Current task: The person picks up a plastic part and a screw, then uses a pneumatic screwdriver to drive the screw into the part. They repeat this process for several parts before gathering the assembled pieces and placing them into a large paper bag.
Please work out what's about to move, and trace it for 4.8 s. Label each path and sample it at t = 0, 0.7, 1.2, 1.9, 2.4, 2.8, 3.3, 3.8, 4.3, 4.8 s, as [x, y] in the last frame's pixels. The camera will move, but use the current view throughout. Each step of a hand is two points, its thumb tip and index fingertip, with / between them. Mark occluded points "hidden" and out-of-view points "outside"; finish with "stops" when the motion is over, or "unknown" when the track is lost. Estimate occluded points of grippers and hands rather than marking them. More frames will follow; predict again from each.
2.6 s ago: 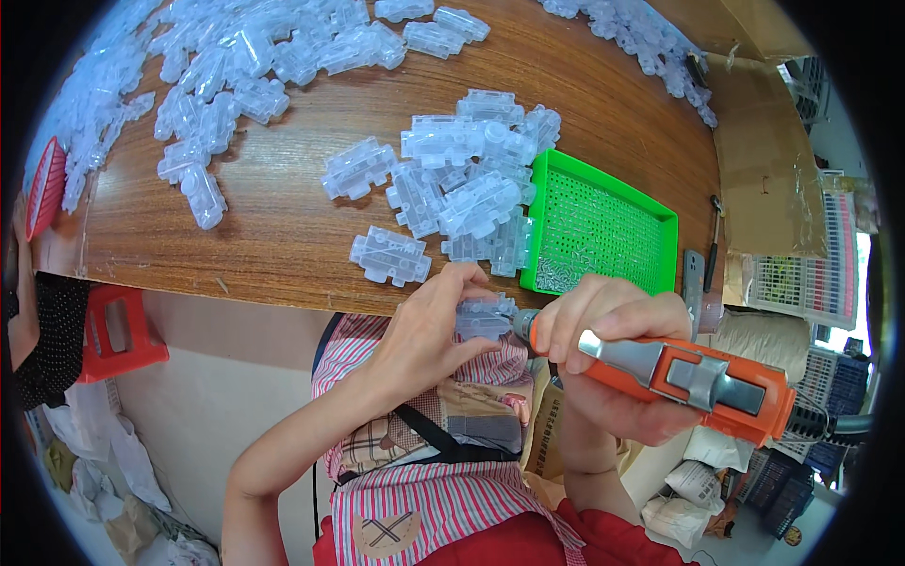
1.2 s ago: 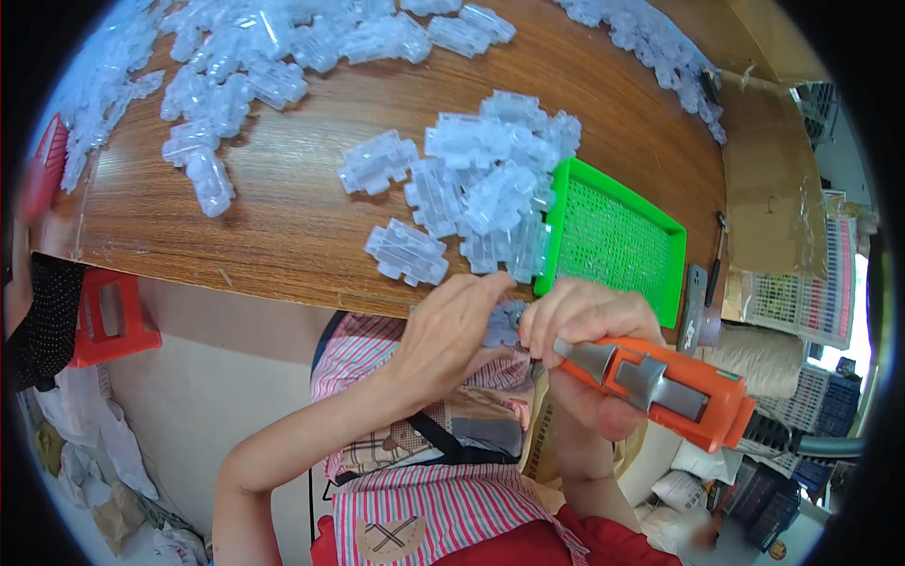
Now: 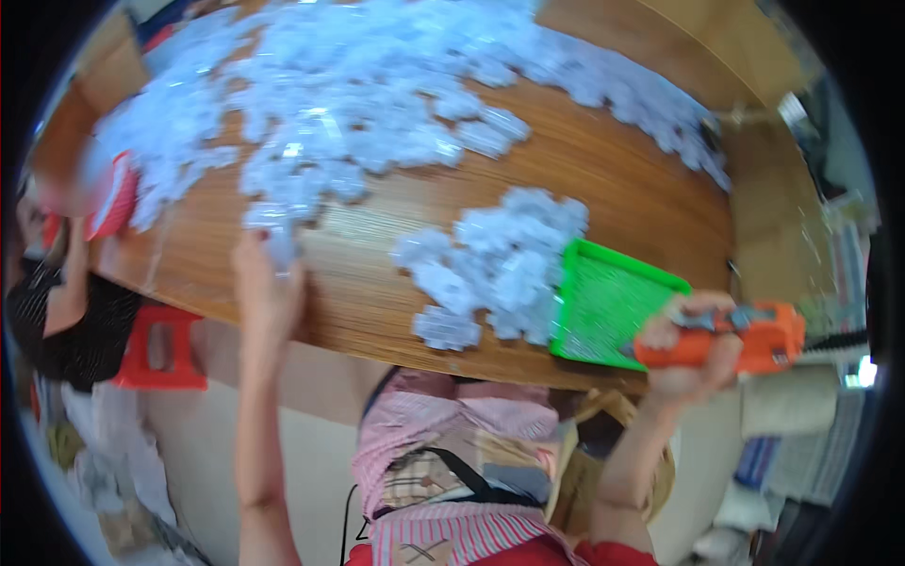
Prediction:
orange pneumatic screwdriver: [721, 340] [681, 297] [679, 299] [715, 378] [698, 397] [653, 386] [638, 372] [707, 329] [691, 313] [680, 306]
clear plastic part: [280, 248] [532, 363] [530, 363] [522, 351] [531, 376] [526, 377] [524, 375] [587, 377] [575, 391] [529, 380]
left hand: [301, 259]/[270, 229] [513, 383]/[507, 355] [499, 404]/[536, 375] [505, 402]/[534, 374] [515, 406]/[534, 347] [519, 398]/[520, 354] [517, 399]/[520, 354] [571, 406]/[587, 353] [554, 417]/[570, 360] [519, 402]/[521, 345]
right hand: [737, 350]/[693, 306] [673, 287]/[640, 267] [670, 291]/[638, 272] [750, 423]/[693, 342] [735, 464]/[679, 364] [666, 448]/[604, 360] [662, 402]/[588, 347] [746, 358]/[669, 298] [677, 309]/[649, 285] [677, 304]/[634, 279]

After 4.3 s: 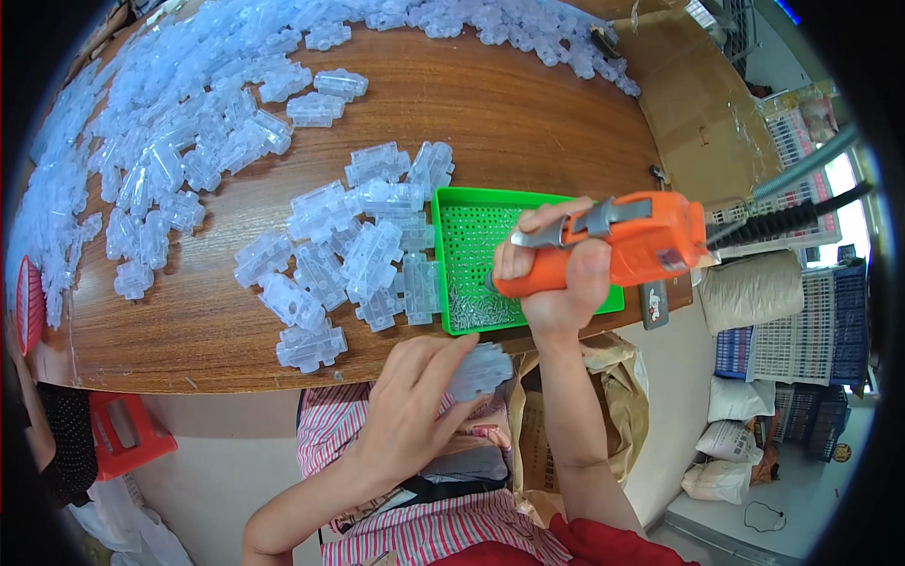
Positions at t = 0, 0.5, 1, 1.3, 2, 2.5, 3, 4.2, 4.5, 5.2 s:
orange pneumatic screwdriver: [605, 248] [587, 241] [552, 404] [528, 389] [656, 308] [663, 290] [649, 260] [576, 222] [596, 254] [629, 374]
clear plastic part: [479, 372] [427, 368] [431, 362] [429, 362] [397, 341] [297, 262] stops
clear plastic part: hidden hidden [181, 212] [181, 212] [181, 212] [185, 218] [156, 205] [429, 362] [426, 364] [446, 361]
left hand: [471, 400]/[465, 335] [432, 389]/[405, 330] [436, 385]/[406, 331] [436, 384]/[408, 330] [398, 364]/[364, 316] [188, 238]/[188, 202] [155, 229]/[148, 204] [436, 384]/[411, 318] [434, 392]/[401, 322] [437, 385]/[430, 319]
right hand: [582, 247]/[536, 222] [580, 240]/[517, 218] [511, 434]/[499, 380] [517, 448]/[459, 359] [741, 346]/[595, 253] [711, 308]/[617, 246] [669, 273]/[575, 207] [569, 218]/[504, 201] [642, 272]/[538, 213] [708, 456]/[585, 338]

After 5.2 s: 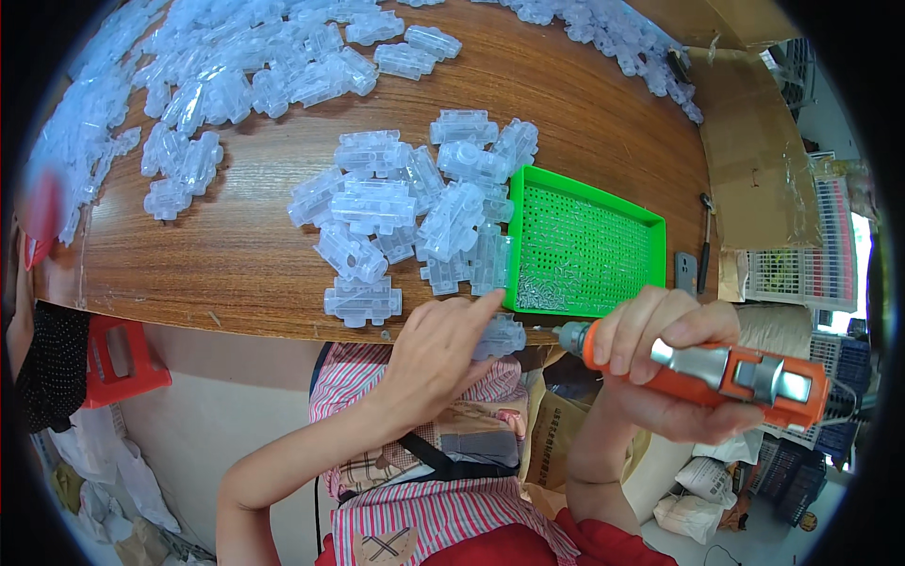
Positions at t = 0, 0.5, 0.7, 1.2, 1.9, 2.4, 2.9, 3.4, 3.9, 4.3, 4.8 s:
orange pneumatic screwdriver: [703, 371] [639, 378] [625, 382] [666, 339] [715, 307] [700, 262] [664, 255] [673, 275] [639, 376] [614, 380] [744, 339]
clear plastic part: [498, 337] [487, 339] [490, 337] [493, 344] [392, 130] stops
clear plastic part: hidden hidden hidden hidden [197, 158] [240, 205] [499, 340] [484, 339] [487, 340] [491, 338] [465, 233]
left hand: [481, 360]/[497, 291] [484, 364]/[473, 292] [487, 363]/[475, 294] [486, 370]/[480, 314] [225, 163]/[199, 162] [237, 251]/[228, 169] [468, 361]/[531, 295] [474, 362]/[482, 277] [475, 360]/[481, 290] [481, 361]/[487, 294] [446, 272]/[434, 206]
right hand: [749, 455]/[676, 332] [659, 452]/[569, 331] [618, 453]/[550, 342] [706, 400]/[611, 299] [747, 335]/[673, 259] [719, 274]/[644, 217] [684, 265]/[607, 215] [718, 305]/[632, 225] [582, 386]/[581, 345] [584, 467]/[532, 334] [788, 389]/[716, 290]

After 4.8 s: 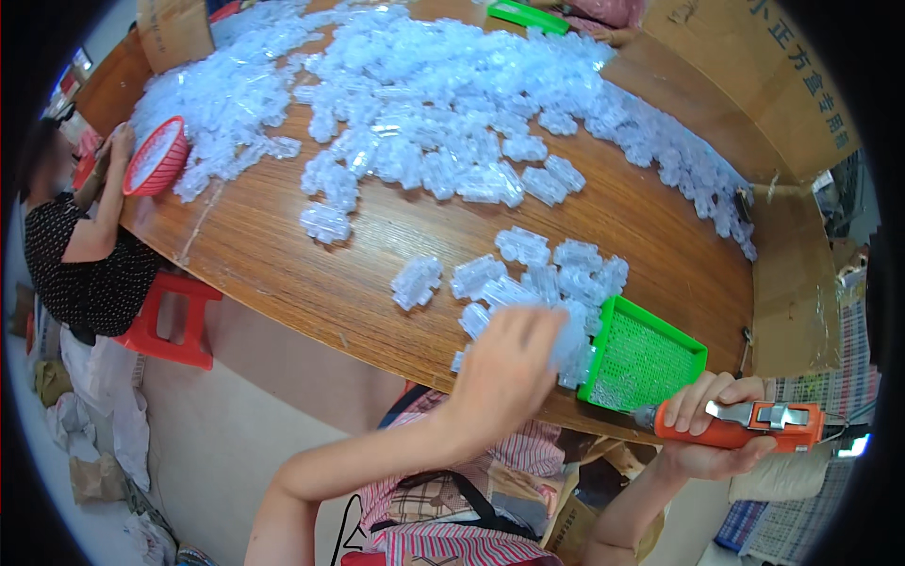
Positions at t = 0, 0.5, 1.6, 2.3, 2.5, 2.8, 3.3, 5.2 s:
orange pneumatic screwdriver: [740, 423] [730, 405] [700, 375] [696, 364] [700, 373] [733, 415] [714, 459] [709, 315]
clear plastic part: [568, 337] [539, 251] [557, 281] stops
clear plastic part: [325, 222] [325, 222] [561, 432] [556, 419] [554, 424] [560, 425] [570, 427] [483, 240]
left hand: [548, 362]/[555, 313] [522, 265]/[524, 222] [546, 452]/[572, 412] [545, 440]/[562, 386] [547, 445]/[565, 392] [539, 458]/[580, 400] [565, 450]/[584, 394] [506, 234]/[506, 221]
right hand: [768, 455]/[726, 393] [753, 425]/[712, 380] [712, 383]/[671, 340] [708, 372]/[663, 334] [719, 384]/[674, 338] [763, 460]/[723, 378] [738, 512]/[705, 430] [711, 331]/[706, 294]

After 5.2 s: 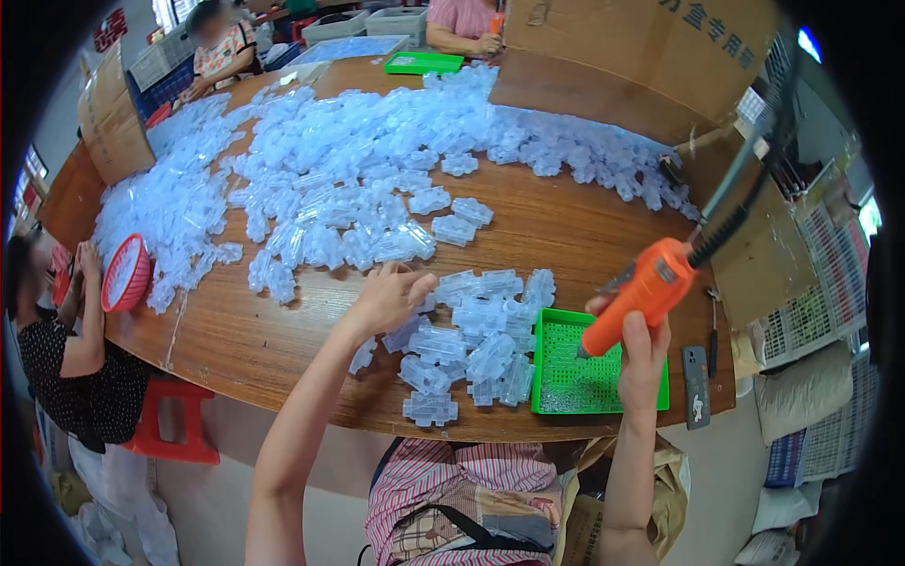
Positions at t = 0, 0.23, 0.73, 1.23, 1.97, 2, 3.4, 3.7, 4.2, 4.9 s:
orange pneumatic screwdriver: [639, 297] [623, 286] [596, 214] stops
green screw tray: [594, 368] [594, 368] [604, 369] [590, 348] [602, 335] stops
clear plastic part: [489, 358] [489, 358] [489, 358] [489, 358] [495, 370] [500, 370] [610, 400] stops
clear plastic part: hidden hidden hidden hidden [440, 357] [442, 356] [576, 399] stops
clear plastic part: hidden hidden hidden hidden hidden hidden hidden [480, 356] [576, 418] [643, 400]
clear plastic part: [516, 379] [516, 379] [516, 379] [516, 379] [516, 379] [516, 379] [516, 379] [516, 379] [516, 379] [480, 384]
left hand: [432, 284]/[433, 272] [458, 287]/[456, 269] [535, 354]/[546, 349] unknown
right hand: [629, 315]/[623, 281] [608, 310]/[612, 268] [628, 370]/[652, 348] [615, 365]/[647, 345] [470, 389]/[515, 340] [475, 393]/[523, 342] [660, 448]/[698, 400] unknown

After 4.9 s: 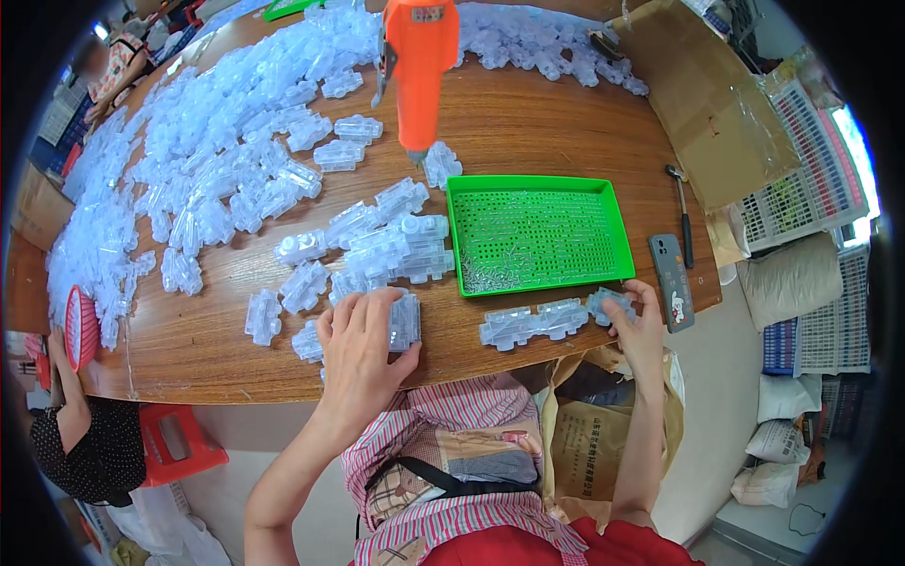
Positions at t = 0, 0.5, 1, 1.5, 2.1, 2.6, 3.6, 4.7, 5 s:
clear plastic part: [508, 328] [508, 328] [508, 328] [492, 327] stops
clear plastic part: [611, 304] [591, 310] [600, 309] stops
clear plastic part: [403, 321] [439, 325] [584, 344] [634, 314] [643, 314] [643, 296] [637, 302] stops
clear plastic part: [348, 365] [348, 365] [348, 365] [348, 365] [348, 365] [348, 365] [348, 365] [366, 368] [438, 342]
left hand: [408, 347]/[395, 294] [440, 357]/[418, 283] [580, 377]/[568, 320] [506, 384]/[530, 331] [500, 385]/[521, 331] [501, 385]/[519, 331] [509, 383]/[527, 333] [368, 395]/[345, 360] [423, 370]/[411, 333]
right hand: [608, 301]/[620, 287] [596, 300]/[617, 284] [619, 336]/[596, 321] [650, 307]/[645, 304] [658, 310]/[660, 312] [641, 317]/[651, 291] [624, 259]/[627, 259] unknown

